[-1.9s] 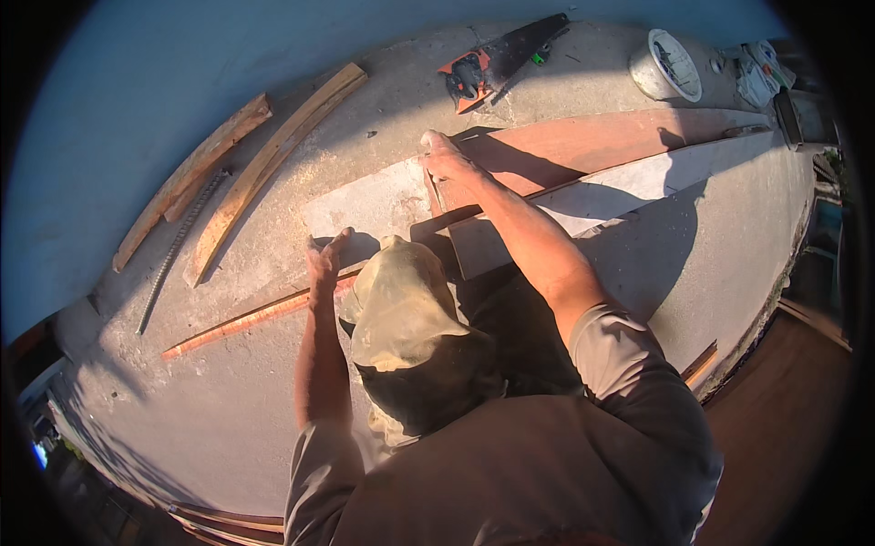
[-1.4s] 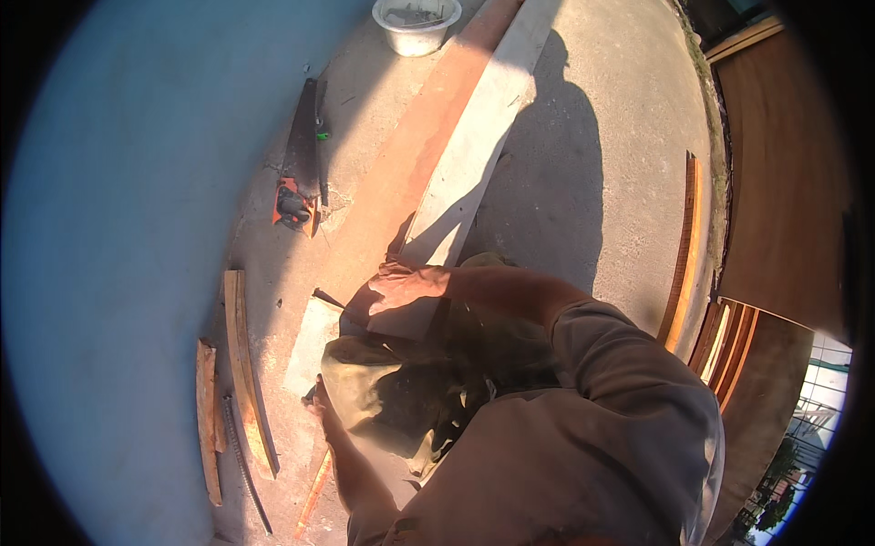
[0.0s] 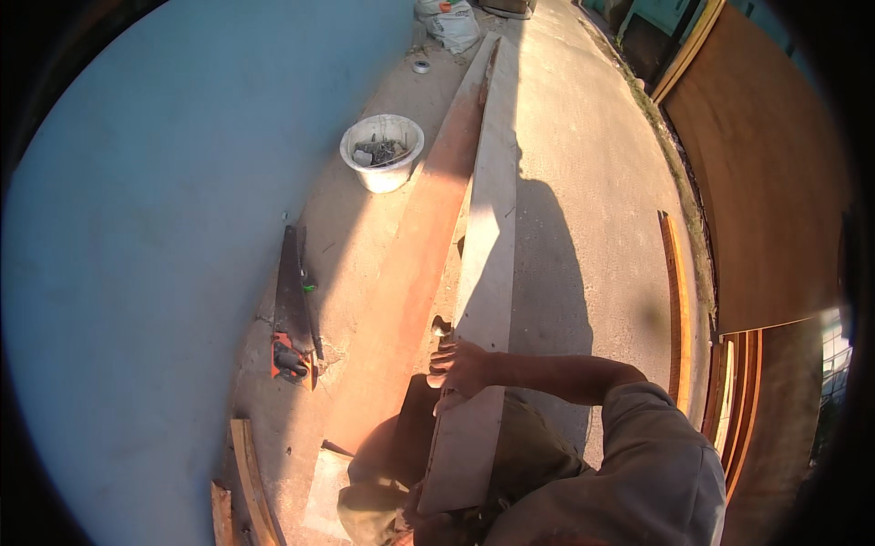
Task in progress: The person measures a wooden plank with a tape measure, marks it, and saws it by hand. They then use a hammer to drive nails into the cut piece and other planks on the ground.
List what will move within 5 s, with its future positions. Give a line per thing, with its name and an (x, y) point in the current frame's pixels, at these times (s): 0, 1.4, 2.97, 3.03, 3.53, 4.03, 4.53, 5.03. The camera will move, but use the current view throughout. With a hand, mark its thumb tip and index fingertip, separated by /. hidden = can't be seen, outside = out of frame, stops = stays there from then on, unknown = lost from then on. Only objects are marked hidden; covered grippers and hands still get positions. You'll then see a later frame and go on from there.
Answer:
claw hammer: (442, 341) (460, 336) (385, 455) (384, 459) (385, 425) (390, 432) (356, 425) (362, 433)
long white plank: (489, 232) (519, 226) (489, 240) stops
left hand: (425, 491)/(420, 471) (494, 364)/(496, 365) (343, 456)/(334, 448) (343, 455)/(335, 447) (333, 457)/(311, 442) (328, 457)/(305, 441) (323, 457)/(296, 442) (323, 457)/(293, 443)
right hand: (442, 414)/(445, 379) (475, 327)/(464, 314) (383, 462)/(384, 450) (382, 460)/(381, 448) (394, 444)/(391, 436) (380, 436)/(386, 430) (373, 432)/(381, 421) (383, 438)/(386, 430)

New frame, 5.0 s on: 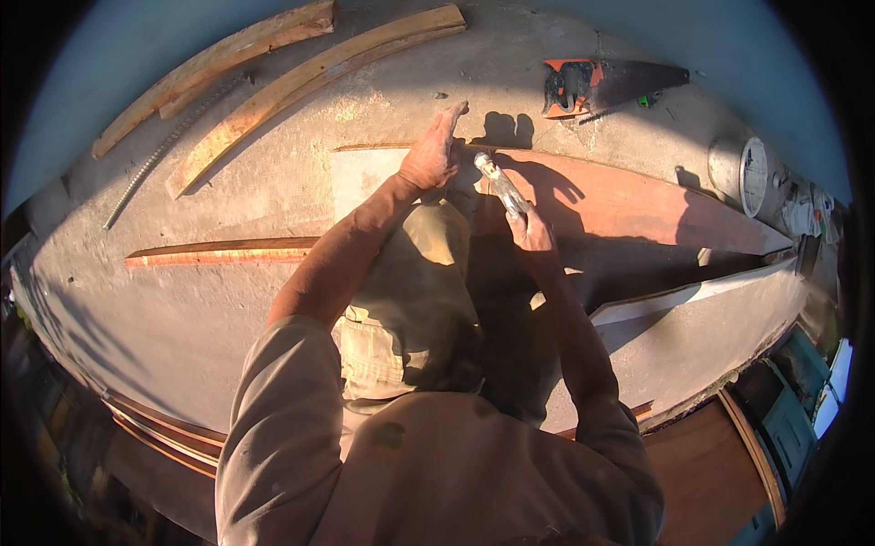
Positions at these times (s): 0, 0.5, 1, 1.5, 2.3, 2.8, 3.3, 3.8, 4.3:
claw hammer: (505, 191) (528, 193) (526, 205) (521, 205) (531, 199) (537, 196) (388, 151) (364, 156) (387, 119)
left hand: (452, 147)/(463, 103) (451, 146)/(460, 102) (447, 140)/(448, 110) (436, 150)/(441, 129) (443, 181)/(448, 183) (359, 159)/(358, 144) (361, 163)/(356, 152) (349, 175)/(357, 183) (349, 170)/(360, 180)
right hand: (515, 225)/(521, 222) (518, 208)/(522, 200) (572, 206)/(587, 202) (660, 127)/(665, 123) (499, 202)/(504, 183) (543, 223)/(556, 221) (408, 181)/(424, 164) (396, 179)/(415, 159) (399, 156)/(427, 137)

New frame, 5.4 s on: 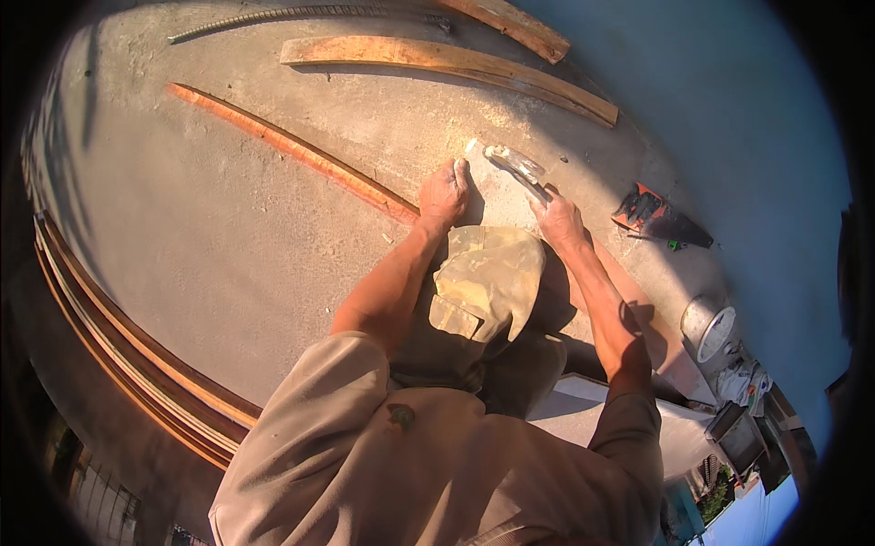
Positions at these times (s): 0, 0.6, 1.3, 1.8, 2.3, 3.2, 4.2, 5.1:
claw hammer: (521, 173) (581, 271) (588, 288) (588, 288) (588, 288) (588, 288) (588, 293) (560, 284)
left hand: (465, 161)/(458, 170) (446, 152)/(439, 153) (640, 252)/(635, 228) (628, 278)/(613, 266) (624, 277)/(611, 270) (630, 282)/(618, 269) (548, 315)/(548, 311) (528, 251)/(527, 246)
right hand: (536, 193)/(548, 186) (566, 278)/(556, 284) (662, 351)/(661, 349) (702, 325)/(698, 324) (698, 323)/(696, 322) (732, 351)/(730, 347) (578, 323)/(582, 319) (548, 321)/(559, 310)

